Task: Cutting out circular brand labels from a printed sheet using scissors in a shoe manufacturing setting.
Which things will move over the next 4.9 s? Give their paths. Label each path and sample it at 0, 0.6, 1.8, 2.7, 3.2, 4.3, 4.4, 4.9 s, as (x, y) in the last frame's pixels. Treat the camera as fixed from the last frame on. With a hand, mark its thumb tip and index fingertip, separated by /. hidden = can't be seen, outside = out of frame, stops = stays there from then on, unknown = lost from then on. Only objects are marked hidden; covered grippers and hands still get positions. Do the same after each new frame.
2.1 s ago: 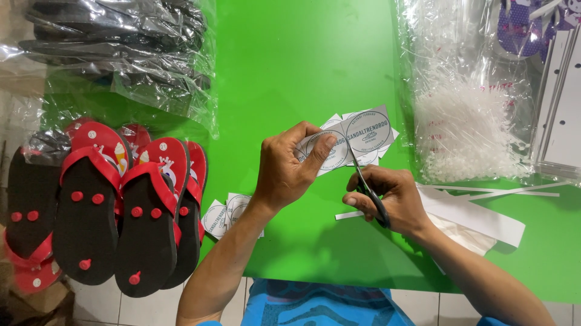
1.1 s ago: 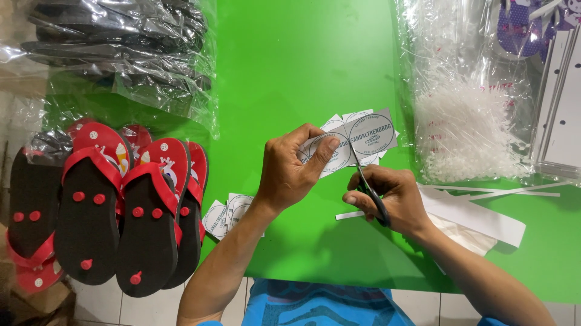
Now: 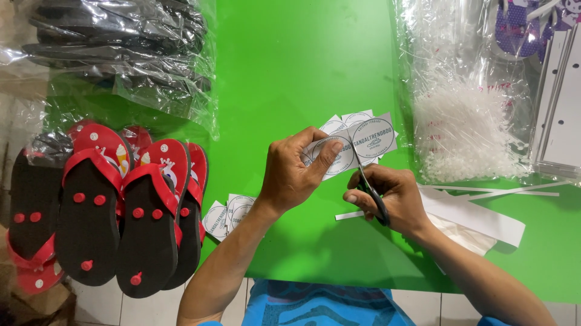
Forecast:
black-handled scissors: (367, 187) (368, 185) (369, 184) (369, 184) (369, 183) (389, 159) (399, 153) (367, 182)
printed label strip: (350, 146) (352, 147) (354, 149) (353, 150) (353, 150) (341, 159) (344, 153) (317, 124)
left hand: (339, 143)/(333, 154) (342, 146)/(334, 157) (346, 148)/(338, 158) (346, 147)/(337, 159) (346, 149)/(338, 159) (350, 159)/(336, 160) (343, 159)/(330, 159) (304, 123)/(303, 139)
right hand: (345, 197)/(352, 190) (346, 197)/(354, 190) (347, 195)/(353, 187) (347, 193)/(354, 188) (347, 191)/(353, 186) (355, 166)/(367, 149) (365, 159)/(378, 143) (346, 194)/(349, 173)

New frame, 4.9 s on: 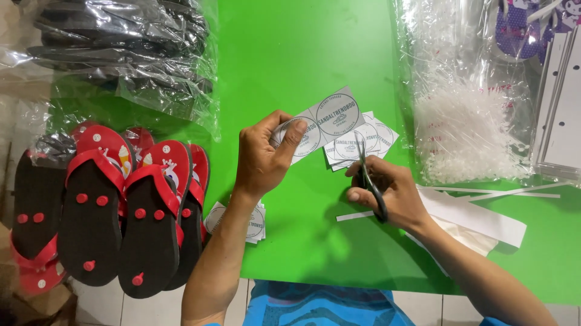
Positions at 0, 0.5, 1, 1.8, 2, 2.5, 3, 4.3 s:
printed label strip: (318, 125) (342, 143) (341, 143) (341, 142) (341, 141) (340, 141) (341, 141) (345, 146)
left hand: (305, 125)/(304, 141) (332, 139)/(325, 154) (332, 140)/(325, 154) (330, 141)/(325, 154) (330, 139)/(325, 154) (330, 140)/(325, 153) (330, 140)/(325, 155) (336, 143)/(329, 159)
right hand: (347, 195)/(350, 173) (341, 206)/(345, 189) (342, 206)/(345, 191) (343, 203)/(346, 189) (343, 202)/(348, 190) (340, 199)/(348, 192) stops

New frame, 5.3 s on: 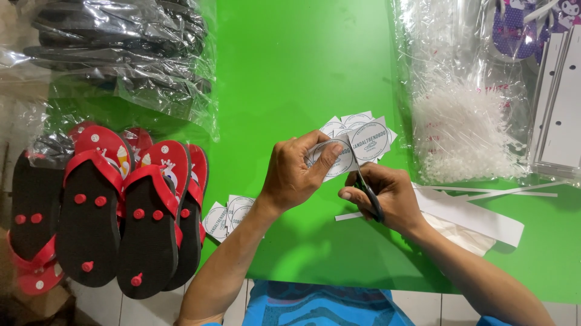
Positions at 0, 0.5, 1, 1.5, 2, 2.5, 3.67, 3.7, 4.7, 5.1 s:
black-handled scissors: (362, 183) (365, 183) (361, 176) (358, 173) (382, 162) (410, 148) (364, 184) stops
printed label strip: (347, 149) (348, 151) (330, 155) (327, 153) (338, 164) (349, 144) (353, 135) stops
left hand: (340, 147)/(332, 161) (342, 148)/(335, 162) (336, 144)/(331, 157) (332, 141)/(325, 153) (349, 158)/(341, 162) (340, 145)/(338, 146) (343, 144)/(339, 137) stops
right hand: (342, 193)/(348, 186) (343, 193)/(351, 185) (341, 186)/(347, 184) (341, 181)/(347, 181) (349, 172)/(359, 152) (377, 151)/(392, 137) (346, 198)/(349, 186) (346, 198)/(349, 186) (349, 193)/(352, 185) (346, 192)/(350, 185)

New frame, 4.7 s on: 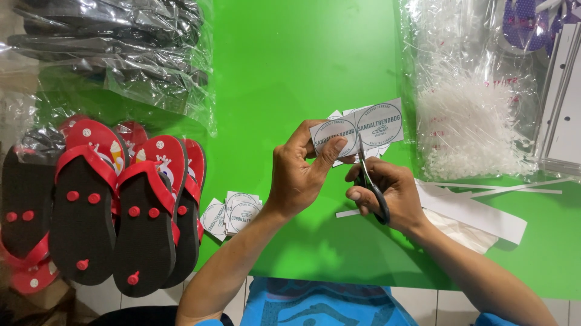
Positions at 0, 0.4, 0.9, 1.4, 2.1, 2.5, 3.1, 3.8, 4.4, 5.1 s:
printed label strip: (356, 129) (356, 129) (357, 129) (360, 132) (361, 134) (362, 136) (362, 137) (363, 139) (364, 140) (353, 141)
left hand: (346, 141)/(343, 132) (344, 141)/(342, 133) (345, 141)/(342, 132) (346, 142)/(342, 134) (349, 145)/(345, 135) (350, 147)/(346, 135) (352, 141)/(347, 150) (352, 141)/(346, 159) stops
right hand: (350, 191)/(354, 182) (348, 189)/(352, 182) (346, 190)/(352, 182) (347, 188)/(353, 180) (348, 188)/(355, 177) (349, 186)/(355, 177) (348, 186)/(355, 178) (349, 185)/(355, 178) (350, 183)/(355, 175) (350, 179)/(354, 174)

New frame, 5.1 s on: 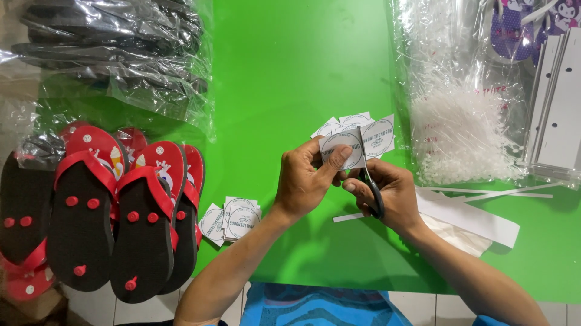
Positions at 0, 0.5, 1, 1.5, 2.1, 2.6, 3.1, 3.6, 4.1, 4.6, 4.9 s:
black-handled scissors: (368, 177) (360, 169) (361, 167) (477, 135) (461, 139) (384, 163) stops
printed label strip: (350, 147) (336, 146) (331, 144) (345, 145) (341, 143) hidden hidden hidden hidden hidden hidden
pile of cut paper labels: (350, 124) (350, 124) (350, 124) (350, 124) (350, 124) (345, 147) (342, 154) (339, 158) (344, 167) (336, 157) (327, 154)
left hand: (348, 147)/(343, 164) (343, 140)/(337, 160) (337, 139)/(329, 160) (349, 150)/(334, 154) (326, 163)/(310, 142) (324, 160)/(313, 133) (321, 161)/(314, 133) (322, 162)/(316, 136) (325, 157)/(317, 139) (326, 158)/(328, 124) (324, 165)/(325, 123)
right hand: (346, 184)/(351, 179) (344, 176)/(349, 178) (341, 176)/(346, 176) (457, 156)/(488, 118) (458, 162)/(491, 123) (354, 168)/(380, 112) (350, 174)/(334, 117) (349, 180)/(346, 138) (352, 183)/(346, 151) (341, 160)/(341, 149) (338, 148)/(342, 149)

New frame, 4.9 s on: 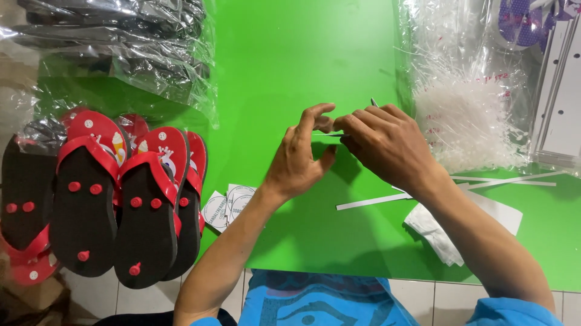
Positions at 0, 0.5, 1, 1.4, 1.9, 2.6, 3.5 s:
pile of cut paper labels: (336, 135) (352, 135) (351, 132) (345, 135) (262, 187) (234, 200) (268, 179)
small pile of cut paper labels: (227, 206) (227, 206) (227, 206) (227, 206) (227, 206) (227, 207) (263, 188)
left hand: (330, 151)/(333, 107) (332, 144)/(337, 105) (340, 143)/(345, 106) (335, 145)/(345, 109) (377, 255)/(393, 251) (335, 250)/(333, 239) (273, 198)/(271, 183)
right hand: (346, 133)/(349, 134) (350, 145)/(351, 98) (352, 140)/(358, 89) (351, 143)/(346, 100) (273, 186)/(263, 172) (257, 205)/(217, 197) (265, 205)/(257, 180)

